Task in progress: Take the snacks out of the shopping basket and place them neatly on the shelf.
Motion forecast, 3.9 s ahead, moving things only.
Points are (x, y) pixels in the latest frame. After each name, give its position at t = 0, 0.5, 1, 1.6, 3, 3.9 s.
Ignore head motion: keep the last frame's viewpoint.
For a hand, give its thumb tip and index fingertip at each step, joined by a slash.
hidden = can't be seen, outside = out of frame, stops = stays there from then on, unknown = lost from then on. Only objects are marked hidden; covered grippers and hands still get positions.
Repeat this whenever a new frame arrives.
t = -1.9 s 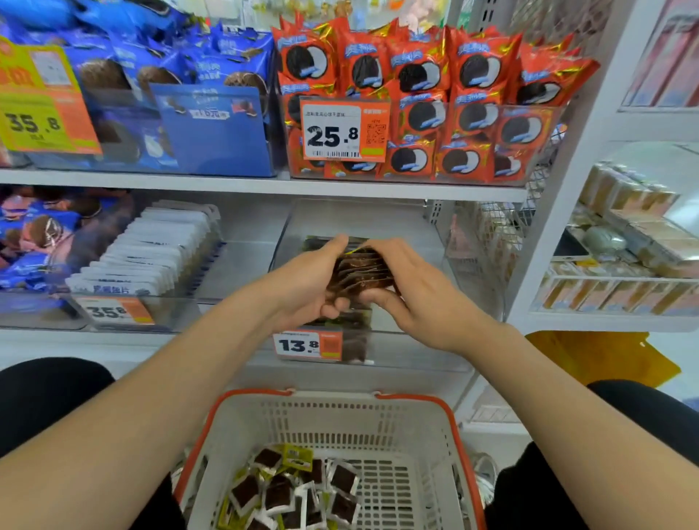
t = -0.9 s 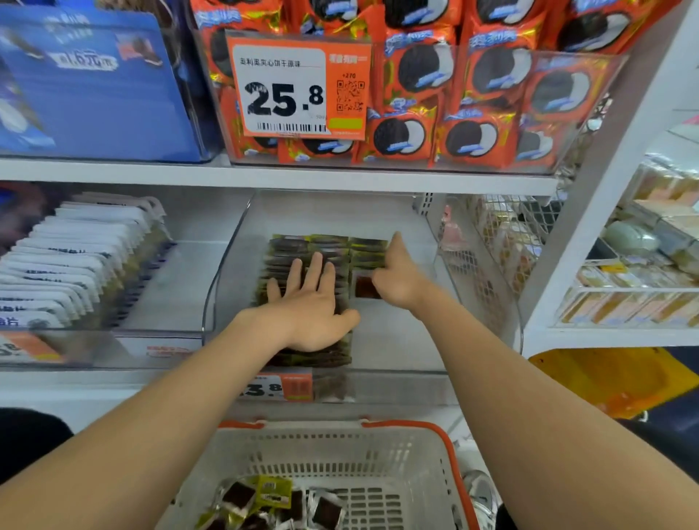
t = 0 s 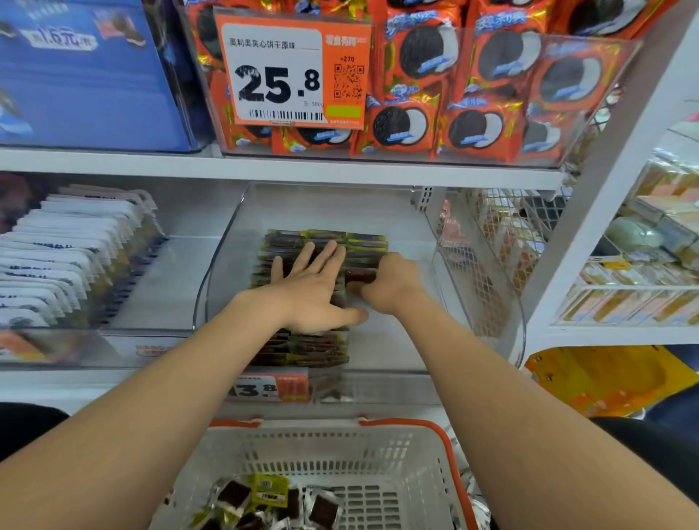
stack of yellow snack packets: hidden hidden hidden hidden outside (335, 478)
left hand: (368, 314)/(346, 248) (357, 288)/(353, 249) outside outside/(258, 529) outside (268, 501)/(283, 478)
right hand: (353, 284)/(370, 284) (381, 269)/(391, 273) outside outside/(298, 519) outside/(325, 480) (336, 478)/(335, 475)

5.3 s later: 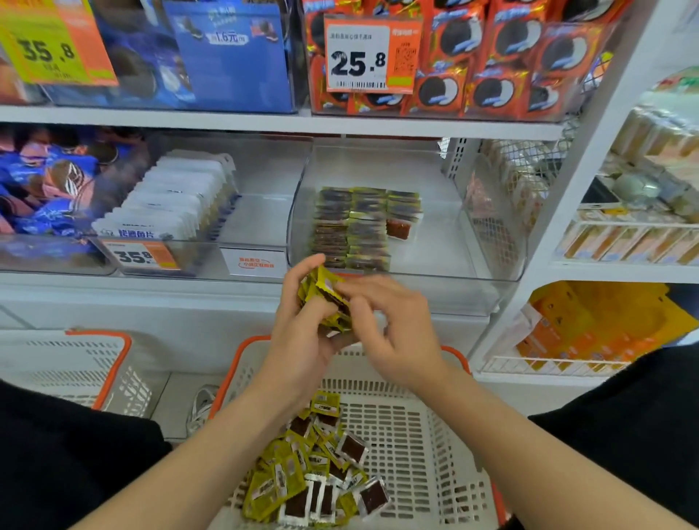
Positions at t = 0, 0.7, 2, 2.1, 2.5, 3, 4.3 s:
stack of yellow snack packets: (328, 299) (351, 252) (351, 248) (346, 247) (348, 251) (363, 245) (387, 218)
left hand: (335, 309)/(332, 260) (346, 260)/(359, 237) (340, 248)/(350, 225) (335, 246)/(346, 227) (333, 255)/(352, 237) (338, 254)/(360, 237) (353, 198)/(347, 199)
right hand: (349, 298)/(336, 285) (380, 229)/(380, 211) (375, 249)/(373, 232) (378, 250)/(370, 223) (374, 258)/(370, 233) (380, 243)/(377, 229) (391, 211)/(392, 187)

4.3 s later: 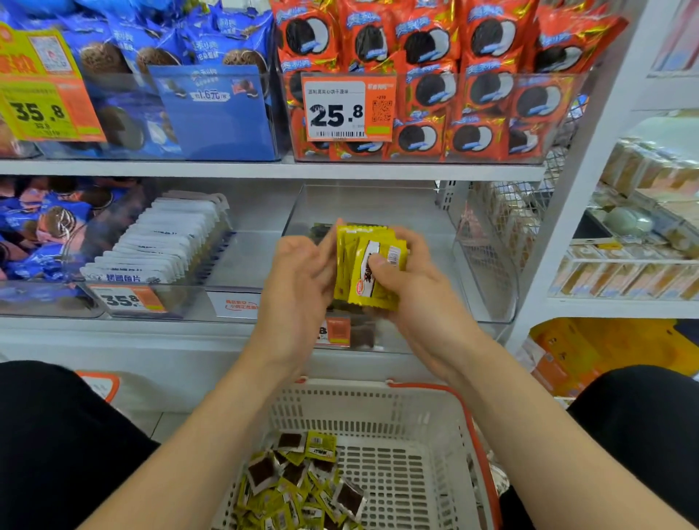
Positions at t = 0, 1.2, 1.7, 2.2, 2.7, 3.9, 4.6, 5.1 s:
stack of yellow snack packets: (368, 266) (390, 266) (403, 279) (397, 278) (396, 278) hidden hidden hidden
stack of yellow snack packets: hidden hidden hidden hidden hidden outside (357, 498) (352, 500)
left hand: (329, 250)/(325, 248) (383, 221)/(388, 250) (391, 273)/(387, 240) (392, 270)/(393, 239) (392, 272)/(390, 240) outside/(313, 518) outside (316, 480)/(314, 460)
right hand: (373, 257)/(374, 232) (381, 288)/(387, 237) (410, 286)/(423, 262) (400, 263)/(403, 269) (410, 276)/(406, 275) outside (369, 508)/(359, 481) (361, 513)/(363, 487)

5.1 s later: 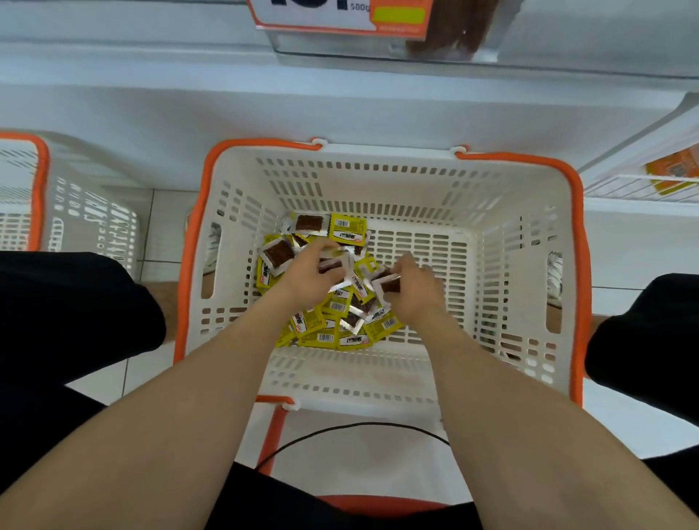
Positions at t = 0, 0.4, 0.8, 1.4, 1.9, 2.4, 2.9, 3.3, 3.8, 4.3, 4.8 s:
stack of yellow snack packets: (384, 284) (359, 224) (351, 177) outside outside outside outside outside outside outside outside
left hand: (344, 267)/(341, 246) (342, 221)/(342, 214) (341, 183)/(345, 158) outside unknown
right hand: (393, 294)/(397, 271) (371, 246)/(372, 230) (379, 194)/(396, 217) outside unknown

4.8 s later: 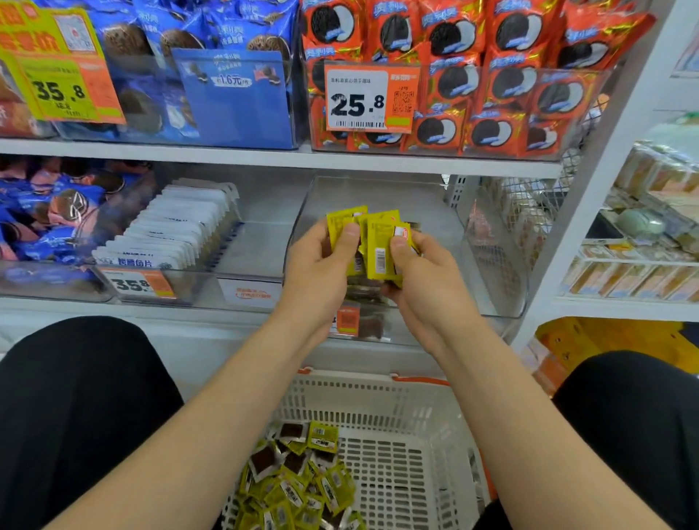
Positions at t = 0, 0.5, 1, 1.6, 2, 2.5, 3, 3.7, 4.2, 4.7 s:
stack of yellow snack packets: (371, 245) (354, 241) (372, 241) (395, 246) (407, 285) (397, 281) (403, 282) (411, 282) stops
left hand: (351, 229)/(363, 223) (365, 273)/(364, 245) (374, 256)/(380, 232) (370, 214)/(391, 246) (381, 287)/(387, 267) (383, 284)/(384, 274) (341, 318)/(346, 334) (277, 522)/(306, 469) (283, 507)/(291, 484) (302, 449)/(300, 449)
right hand: (397, 237)/(384, 236) (367, 247)/(364, 234) (367, 290)/(369, 238) (405, 256)/(414, 242) (407, 287)/(426, 289) (404, 283)/(421, 264) (383, 272)/(373, 264) (358, 457)/(347, 460) (352, 502)/(338, 473) (348, 453)/(346, 446)

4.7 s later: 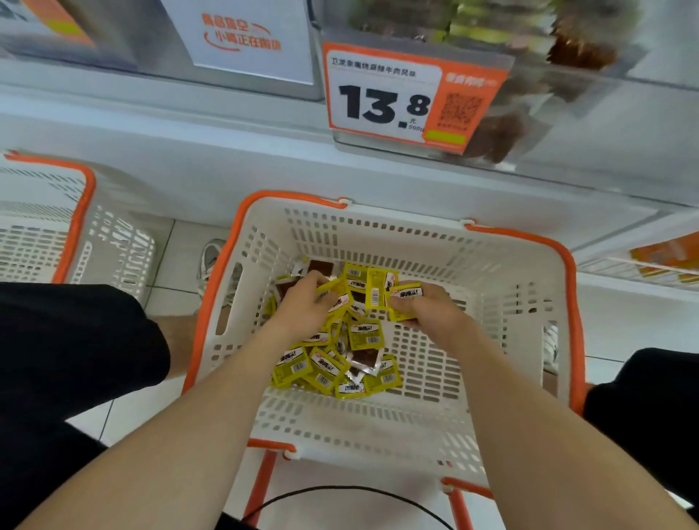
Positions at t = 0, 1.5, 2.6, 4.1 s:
stack of yellow snack packets: (331, 295) (338, 275) (315, 292) (349, 266)
left hand: (334, 292)/(332, 292) (337, 271)/(343, 266) (330, 289)/(331, 272) (355, 260)/(351, 242)
right hand: (389, 301)/(387, 294) (391, 276)/(382, 275) (371, 350)/(377, 320) (357, 272)/(376, 271)

